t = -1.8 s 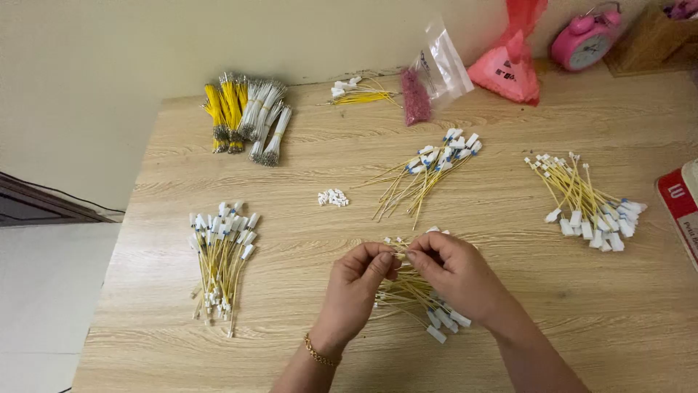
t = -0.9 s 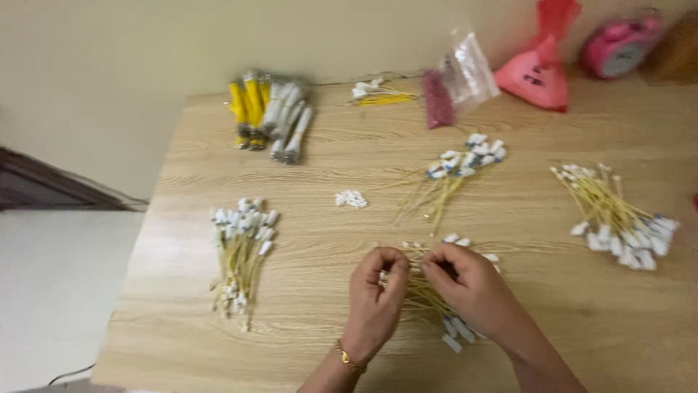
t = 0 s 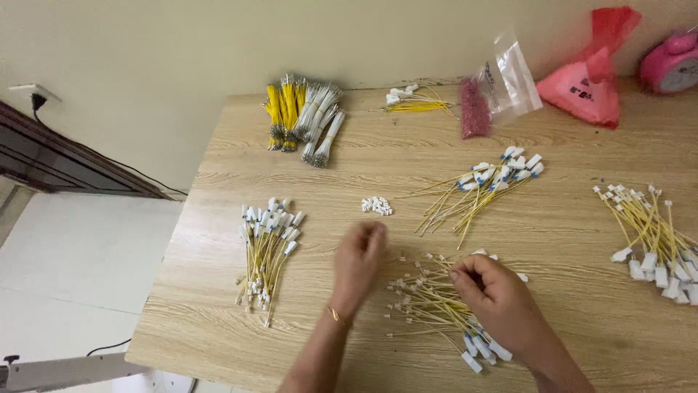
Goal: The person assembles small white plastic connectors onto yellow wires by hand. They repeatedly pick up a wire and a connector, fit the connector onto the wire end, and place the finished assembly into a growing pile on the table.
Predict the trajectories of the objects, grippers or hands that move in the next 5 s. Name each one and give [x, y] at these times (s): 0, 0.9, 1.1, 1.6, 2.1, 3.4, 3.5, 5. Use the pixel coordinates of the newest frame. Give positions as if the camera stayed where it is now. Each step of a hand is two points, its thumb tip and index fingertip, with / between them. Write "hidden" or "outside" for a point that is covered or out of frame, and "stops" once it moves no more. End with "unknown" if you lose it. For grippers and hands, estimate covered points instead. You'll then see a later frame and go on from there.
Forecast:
yellow wire with white plug: [456, 273] [451, 271] [450, 277] [445, 281] [455, 286] [452, 281] [450, 279] [435, 268]
small white connector: hidden [424, 265] [436, 276] [432, 279] [428, 279] [432, 280] [431, 278] [423, 266]
left hand: [382, 232]/[383, 230] [410, 266]/[416, 254] [426, 279]/[432, 273] [421, 277]/[428, 279] [416, 275]/[428, 269] [425, 281]/[434, 277] [427, 281]/[434, 277] [417, 266]/[425, 258]
right hand: [454, 277]/[454, 277] [449, 281]/[450, 282] [451, 283]/[453, 284] [445, 286]/[448, 284] [449, 285]/[452, 287] [443, 284]/[448, 285] stops

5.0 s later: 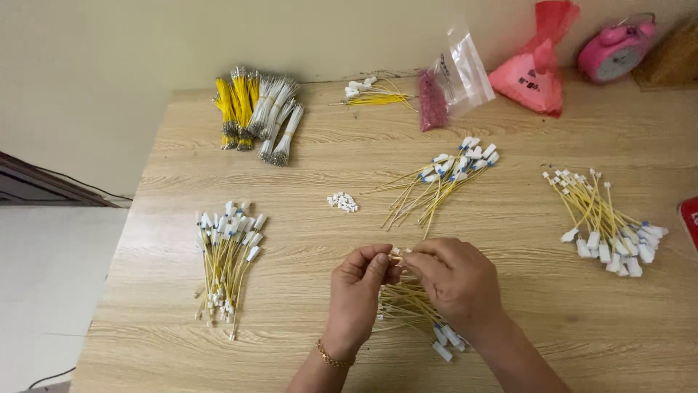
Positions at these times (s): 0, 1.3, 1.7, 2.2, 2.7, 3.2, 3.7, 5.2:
yellow wire with white plug: [401, 258] [405, 259] [403, 264] [410, 263] [413, 261] [411, 268] hidden hidden
yellow wire with white plug: hidden hidden hidden hidden hidden hidden [428, 177] [421, 262]
left hand: [385, 257]/[392, 249] [389, 260]/[394, 255] [384, 261]/[391, 257] [389, 263]/[396, 259] [394, 266]/[400, 262] [373, 268]/[375, 265] [430, 180]/[419, 182] [386, 261]/[397, 261]
right hand: [410, 268]/[409, 257] [409, 266]/[416, 260] [408, 274]/[414, 262] [411, 268]/[415, 262] [407, 265]/[413, 264] [424, 280]/[425, 271] [455, 262]/[456, 254] [425, 268]/[422, 268]

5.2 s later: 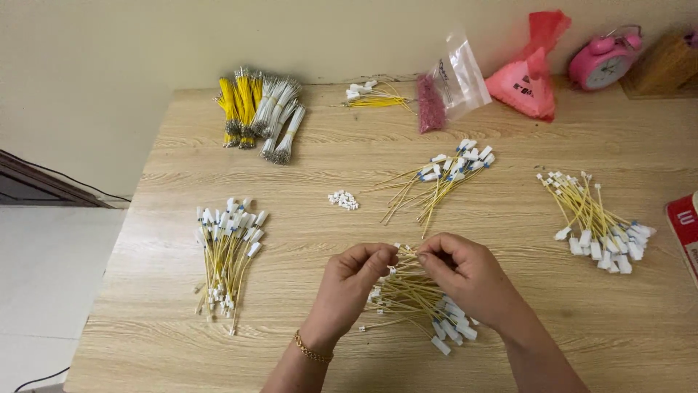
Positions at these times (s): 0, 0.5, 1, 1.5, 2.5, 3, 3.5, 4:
left hand: [386, 254]/[396, 254] [395, 261]/[399, 258] [397, 261]/[398, 266] [357, 211]/[352, 201] [390, 266]/[396, 258] [398, 267]/[405, 271] [392, 259]/[402, 264] [391, 259]/[402, 254]

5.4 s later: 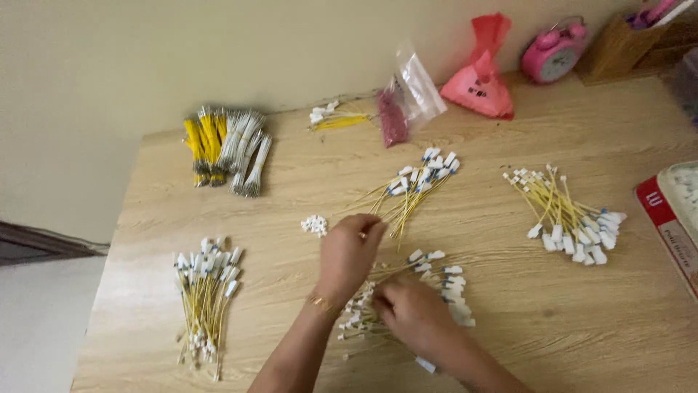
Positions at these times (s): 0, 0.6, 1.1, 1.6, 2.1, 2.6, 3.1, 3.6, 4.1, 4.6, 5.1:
yellow wire with white plug: hidden [401, 185] [397, 184] [409, 265] [412, 286] [387, 285] [386, 286] [390, 279] [384, 280] stops
left hand: [380, 223]/[374, 220] [406, 186]/[399, 189] [394, 186]/[388, 188] [387, 280]/[379, 277] [398, 300]/[407, 301] [374, 296]/[379, 297] [373, 293]/[379, 293] [373, 288]/[379, 280] [368, 286]/[376, 279] [366, 285]/[375, 287] [364, 287]/[370, 284]
right hand: [375, 305]/[380, 300] [415, 277]/[415, 267] [437, 264]/[433, 253] [441, 235]/[429, 228] [412, 278]/[403, 251] [419, 275]/[417, 257] [389, 294]/[388, 288] [396, 283]/[395, 283] [389, 285]/[390, 283] [389, 284]/[389, 285] [387, 284]/[390, 289]

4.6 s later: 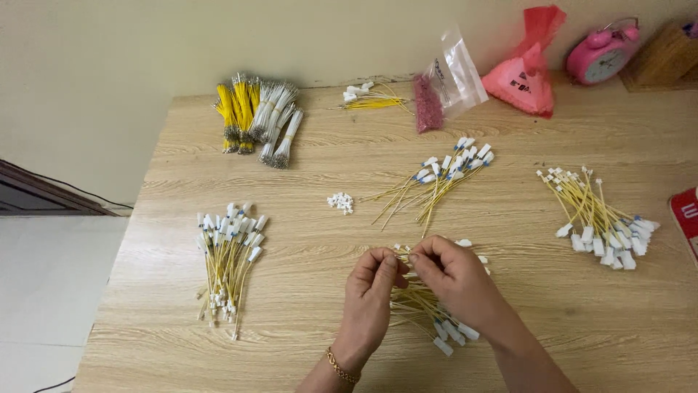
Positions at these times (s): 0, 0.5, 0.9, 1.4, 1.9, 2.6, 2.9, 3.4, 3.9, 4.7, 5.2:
yellow wire with white plug: [410, 257] [409, 256] [411, 256] [420, 254] [413, 263] [413, 265] [419, 266] [412, 266] [400, 274] hidden hidden
yellow wire with white plug: hidden hidden hidden hidden hidden hidden hidden hidden hidden [424, 182] [448, 244]
left hand: [392, 259]/[400, 262] [389, 261]/[396, 259] [372, 242]/[378, 241] [345, 210]/[338, 212] [382, 261]/[389, 254] [388, 264]/[394, 258] [391, 267]/[397, 260] [393, 268]/[399, 262] [392, 218]/[388, 213] [432, 182]/[426, 182] [412, 270]/[410, 278]
right hand: [415, 261]/[414, 262] [413, 261]/[414, 266] [414, 263]/[412, 263] [418, 261]/[419, 266] [413, 265]/[414, 273] [412, 267]/[413, 272] [410, 271]/[414, 271] [407, 268]/[411, 276] [392, 284]/[395, 279] [463, 239]/[459, 232] [474, 225]/[475, 207]

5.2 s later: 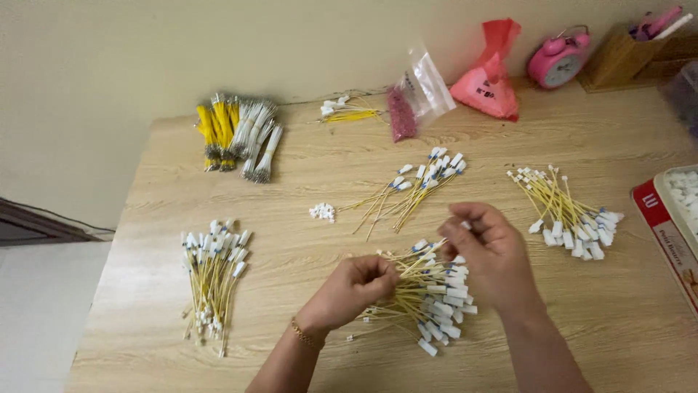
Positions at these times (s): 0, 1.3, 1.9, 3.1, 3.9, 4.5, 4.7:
yellow wire with white plug: [428, 250] [393, 271] [393, 271] [402, 264] [396, 274] stops
left hand: [395, 277]/[395, 286] [376, 275]/[381, 273] [377, 275]/[377, 277] [334, 249]/[327, 244] [380, 284]/[387, 281] [372, 274]/[379, 280] [373, 273]/[382, 283]
right hand: [450, 229]/[450, 213] [400, 274]/[399, 276] [397, 276]/[398, 278] [402, 269]/[404, 276] [397, 276]/[401, 280] [390, 280]/[393, 278] [391, 278]/[395, 273]

